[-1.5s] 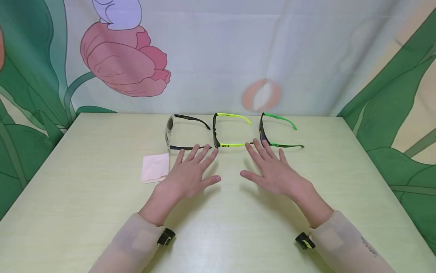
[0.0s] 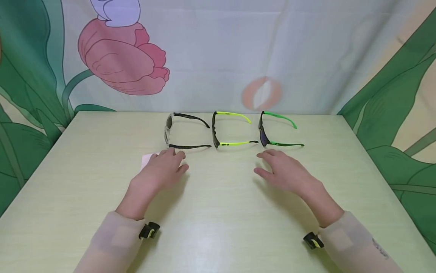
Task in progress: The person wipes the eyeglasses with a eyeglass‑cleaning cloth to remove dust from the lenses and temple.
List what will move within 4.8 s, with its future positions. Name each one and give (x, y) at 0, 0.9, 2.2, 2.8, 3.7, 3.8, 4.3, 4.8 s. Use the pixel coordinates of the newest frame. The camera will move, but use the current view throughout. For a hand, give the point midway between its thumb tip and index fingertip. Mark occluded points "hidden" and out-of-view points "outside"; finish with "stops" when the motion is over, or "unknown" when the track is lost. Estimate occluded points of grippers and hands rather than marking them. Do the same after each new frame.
pink cleaning cloth: (147, 161) (161, 166) (161, 164) (165, 166) (172, 167) (173, 166) stops
left hand: (184, 160) (161, 162) (157, 163) (163, 163) (170, 162) (171, 162) unknown
right hand: (249, 160) (251, 158) (254, 153) (263, 149) (266, 142) (266, 142) (263, 143) (262, 145)

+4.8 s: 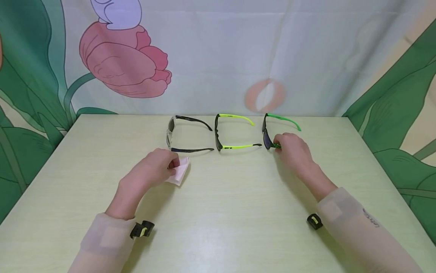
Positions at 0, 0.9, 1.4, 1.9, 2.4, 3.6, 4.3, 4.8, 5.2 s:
pink cleaning cloth: (178, 172) (184, 168) (191, 163) (203, 159) (214, 149) (226, 135) (235, 136) (232, 135) (228, 134)
black sunglasses with green temples: (273, 131) (275, 127) (272, 122) (261, 121) (249, 126) (235, 136) stops
left hand: (177, 166) (181, 164) (187, 160) (199, 155) (206, 150) (221, 141) (229, 140) (226, 139) (223, 139)
right hand: (265, 147) (269, 141) (269, 137) (265, 132) (258, 131) (242, 139) (239, 140) (242, 138) (245, 135)

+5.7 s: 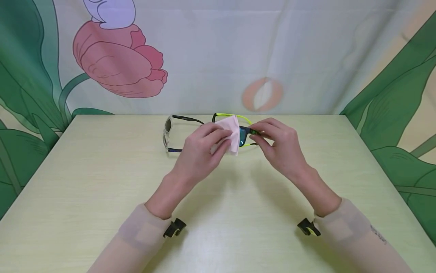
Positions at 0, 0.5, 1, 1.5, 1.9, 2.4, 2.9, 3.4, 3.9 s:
pink cleaning cloth: (230, 133) (237, 134) (231, 134) (227, 135) (231, 135) (235, 135) (232, 135) (224, 134) (218, 131)
left hand: (225, 139) (230, 140) (225, 140) (222, 141) (225, 140) (228, 141) (226, 141) (219, 140) (212, 135)

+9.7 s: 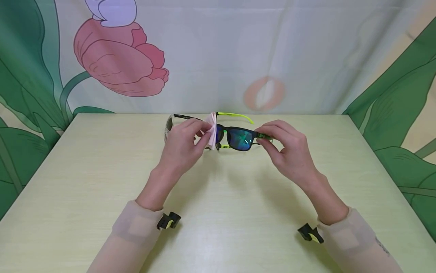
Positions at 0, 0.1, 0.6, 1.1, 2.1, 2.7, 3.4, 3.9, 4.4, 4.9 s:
pink cleaning cloth: (211, 130) (213, 130) (216, 129) (219, 142) (223, 153) (225, 153) (226, 154) (228, 156) (228, 154) (227, 152)
black sunglasses with green temples: (229, 136) (229, 136) (227, 140) (227, 146) (230, 148) (232, 145) (232, 142) stops
left hand: (207, 132) (208, 133) (211, 132) (215, 139) (217, 147) (219, 148) (219, 149) (220, 151) (215, 148) (215, 149)
right hand: (248, 137) (247, 137) (245, 142) (245, 147) (246, 146) (249, 143) (252, 132) (249, 137) (248, 141) (247, 143)

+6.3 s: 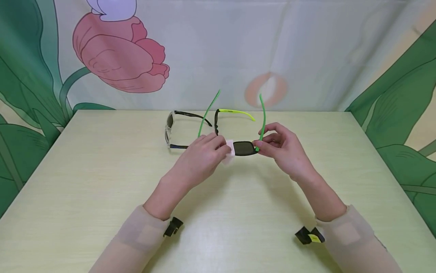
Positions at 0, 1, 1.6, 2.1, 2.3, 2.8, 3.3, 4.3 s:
pink cleaning cloth: (230, 149) (237, 156) stops
left hand: (219, 151) (229, 152) (227, 153) (225, 153) (226, 152) (226, 152) stops
right hand: (248, 140) (244, 144) stops

